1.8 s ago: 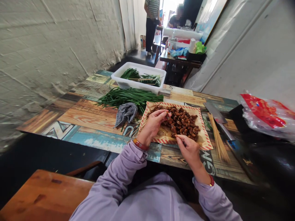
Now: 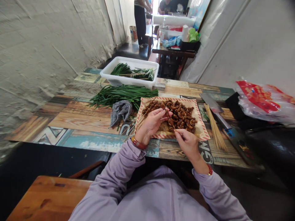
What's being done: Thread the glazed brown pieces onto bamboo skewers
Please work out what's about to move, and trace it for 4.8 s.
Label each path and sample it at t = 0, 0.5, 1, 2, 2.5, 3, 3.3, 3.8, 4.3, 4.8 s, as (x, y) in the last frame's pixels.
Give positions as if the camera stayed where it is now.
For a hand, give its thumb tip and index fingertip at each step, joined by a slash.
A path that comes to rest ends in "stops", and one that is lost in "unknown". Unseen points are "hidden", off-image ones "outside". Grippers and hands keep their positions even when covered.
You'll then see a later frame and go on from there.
bamboo skewer loaded with glazed pieces: (172, 126) (173, 126) (171, 127) (174, 127) (174, 127) (177, 119) (162, 122) (146, 120) (144, 122) hidden
left hand: (166, 111)/(169, 111) (164, 109)/(168, 108) (159, 107)/(163, 103) (165, 110)/(165, 108) (173, 119)/(171, 110) (168, 114)/(165, 109) (160, 129)/(161, 122) (145, 144)/(149, 136) (151, 146)/(154, 139) (172, 124)/(172, 120)
right hand: (177, 133)/(174, 133) (177, 132)/(173, 132) (176, 134)/(172, 134) (177, 132)/(174, 132) (177, 132)/(174, 132) (179, 129)/(178, 130) (165, 127)/(165, 129) (142, 127)/(146, 128) (148, 133)/(147, 130) (215, 134)/(210, 129)

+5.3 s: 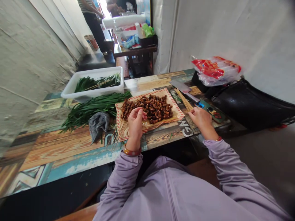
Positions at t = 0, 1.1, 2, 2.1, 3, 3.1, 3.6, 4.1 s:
thin bamboo skewer: hidden hidden (189, 110) (189, 110) (201, 102) (191, 103) (173, 122) (174, 132)
left hand: (143, 110)/(142, 109) (147, 113)/(147, 111) (189, 116)/(189, 116) (190, 116)/(189, 116) (157, 126)/(159, 125) (144, 125)/(146, 124) (140, 116)/(140, 116) (137, 117)/(138, 116)
right hand: (189, 113)/(192, 114) (185, 111)/(184, 111) unknown

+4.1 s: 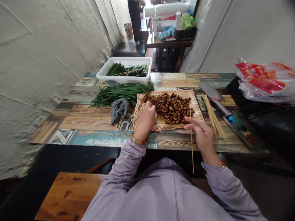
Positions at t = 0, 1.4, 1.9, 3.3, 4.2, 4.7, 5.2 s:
thin bamboo skewer: (192, 140) (182, 123) (177, 124) (175, 123) (167, 152) (172, 143) (176, 138)
glazed brown piece: hidden (165, 107) (163, 109) (162, 110) (157, 105) stops
left hand: (155, 112)/(156, 111) (165, 110)/(167, 106) (164, 109)/(167, 108) (162, 109)/(163, 107) (158, 107)/(159, 102) stops
right hand: (193, 124)/(187, 119) (181, 123)/(177, 118) (175, 122)/(170, 117) (169, 122)/(167, 116) (178, 138)/(172, 147) unknown

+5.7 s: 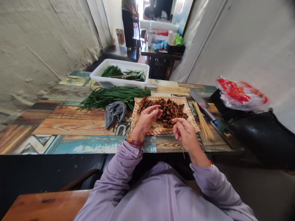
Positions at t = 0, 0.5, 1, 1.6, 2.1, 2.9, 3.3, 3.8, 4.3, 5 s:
thin bamboo skewer: (180, 136) (177, 132) (173, 129) (172, 128) stops
right hand: (177, 123)/(173, 122) (173, 124)/(169, 124) (170, 125)/(165, 122) (169, 127)/(164, 121) stops

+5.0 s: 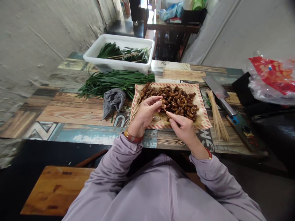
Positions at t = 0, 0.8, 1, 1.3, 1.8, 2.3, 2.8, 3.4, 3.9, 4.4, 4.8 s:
left hand: (164, 102)/(163, 98) (163, 103)/(162, 98) (162, 100)/(162, 97) (159, 98)/(164, 97) (160, 100)/(161, 98) (162, 101)/(162, 99) (163, 101)/(164, 99) (161, 101)/(164, 99) (163, 101)/(165, 100) (160, 100)/(165, 97) (161, 100)/(165, 101)

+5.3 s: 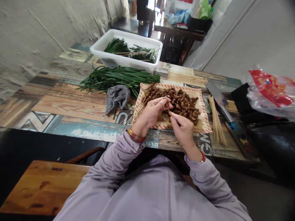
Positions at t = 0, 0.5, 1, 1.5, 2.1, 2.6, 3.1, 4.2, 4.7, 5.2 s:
thin bamboo skewer: (175, 121) (174, 119) (175, 119) (175, 121) (178, 121) (193, 123) (192, 123) (184, 126) stops
glazed brown piece: (167, 104) (166, 104) (167, 102) (166, 102) (169, 104) (185, 110) (185, 110) (173, 114) stops
glazed brown piece: hidden hidden hidden hidden hidden hidden (168, 109) (167, 100) (166, 101) (164, 100)
left hand: (168, 100)/(171, 102) (168, 100)/(171, 102) (165, 98)/(171, 97) (165, 98)/(168, 98) (165, 97)/(167, 96) (168, 107)/(169, 107) (168, 110)/(169, 111) (167, 100)/(168, 96) (166, 101)/(166, 96) (164, 100)/(163, 96)
right hand: (172, 118)/(167, 113) (170, 113)/(165, 109) (170, 112)/(167, 110) (172, 117)/(168, 115) (175, 115)/(171, 113) (190, 117)/(188, 114) (189, 118)/(185, 115) (180, 121)/(175, 120) stops

